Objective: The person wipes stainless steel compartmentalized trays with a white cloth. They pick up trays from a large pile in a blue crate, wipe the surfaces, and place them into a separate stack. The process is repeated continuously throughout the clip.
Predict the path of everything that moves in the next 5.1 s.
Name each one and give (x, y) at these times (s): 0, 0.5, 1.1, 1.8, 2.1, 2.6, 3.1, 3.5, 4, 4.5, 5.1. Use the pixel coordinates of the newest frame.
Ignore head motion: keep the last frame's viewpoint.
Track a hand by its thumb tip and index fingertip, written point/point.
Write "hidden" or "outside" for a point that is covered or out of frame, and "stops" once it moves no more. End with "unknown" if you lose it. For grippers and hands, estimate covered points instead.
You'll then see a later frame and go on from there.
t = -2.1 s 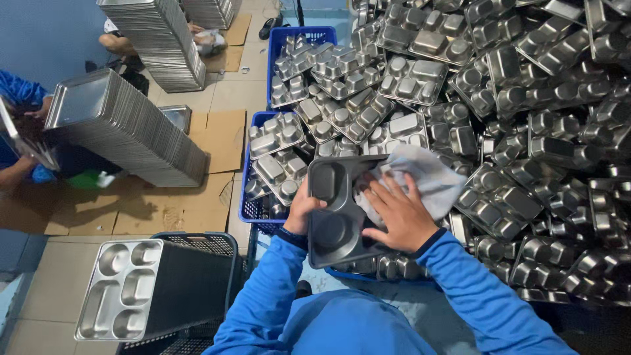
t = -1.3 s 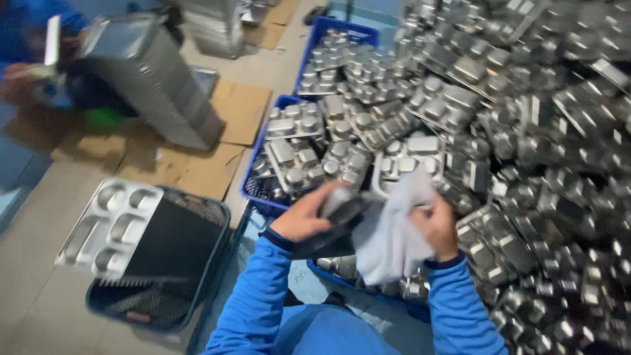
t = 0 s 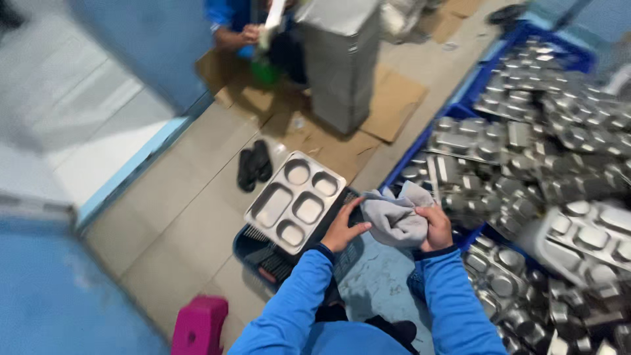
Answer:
white cloth: (396, 215) (577, 304) outside (630, 350) (615, 333) outside outside outside outside outside outside
steel compartment tray: hidden outside outside outside outside outside outside outside outside outside (597, 280)
left hand: (370, 223)/(357, 194) (556, 318)/(560, 286) (596, 329)/(614, 317) outside (615, 341)/(612, 337) outside outside/(623, 282) (629, 309)/outside outside outside outside
right hand: (420, 205)/(414, 194) (586, 317)/(607, 285) outside outside/(606, 344) outside outside outside outside outside outside outside

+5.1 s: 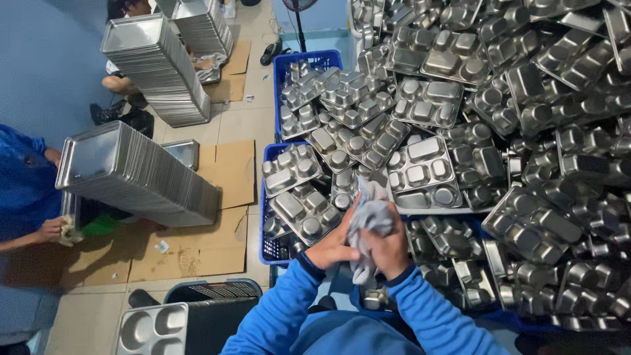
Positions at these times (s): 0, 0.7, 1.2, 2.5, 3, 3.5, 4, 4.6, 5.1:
white cloth: (369, 229) (351, 261) (386, 250) (462, 269) (458, 286) (451, 266) (468, 238) (419, 216) (445, 258)
steel compartment tray: (363, 232) (332, 189) (341, 197) (360, 239) (407, 231) (408, 207) (393, 207) (370, 202) (376, 201)
left hand: (356, 255)/(360, 196) (300, 206)/(327, 192) (282, 226)/(312, 194) (275, 249)/(320, 213) (368, 312)/(416, 257) (336, 238)/(336, 196) (334, 239)/(349, 214) (317, 231)/(330, 209) (280, 177)/(304, 165)
right hand: (366, 227)/(373, 208) (348, 269)/(355, 230) (387, 245)/(404, 212) (457, 240)/(446, 225) (468, 256)/(447, 224) (462, 243)/(468, 239) (419, 229)/(420, 213) (396, 222)/(403, 204) (440, 233)/(446, 224)

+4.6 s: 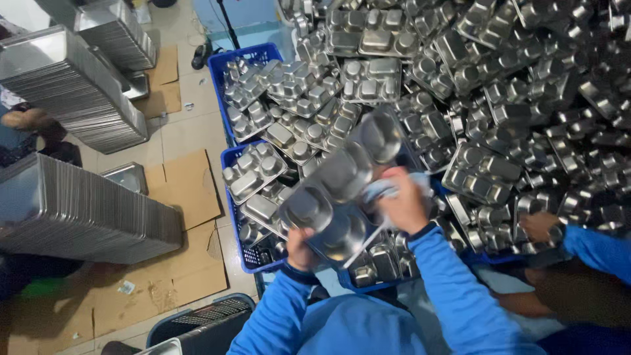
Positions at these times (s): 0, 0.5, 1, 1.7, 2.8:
white cloth: (399, 192) (430, 226) (403, 255) (372, 204) (366, 264)
steel compartment tray: (347, 189) (352, 188) (322, 164) (366, 170) (360, 183)
left hand: (307, 229)/(315, 204) (259, 183)/(279, 166) (301, 200)/(312, 183) (342, 192)/(349, 165) (339, 210)/(346, 183)
right hand: (380, 202)/(383, 185) (422, 204)/(424, 195) (379, 245)/(377, 223) (363, 205)/(374, 185) (358, 229)/(354, 223)

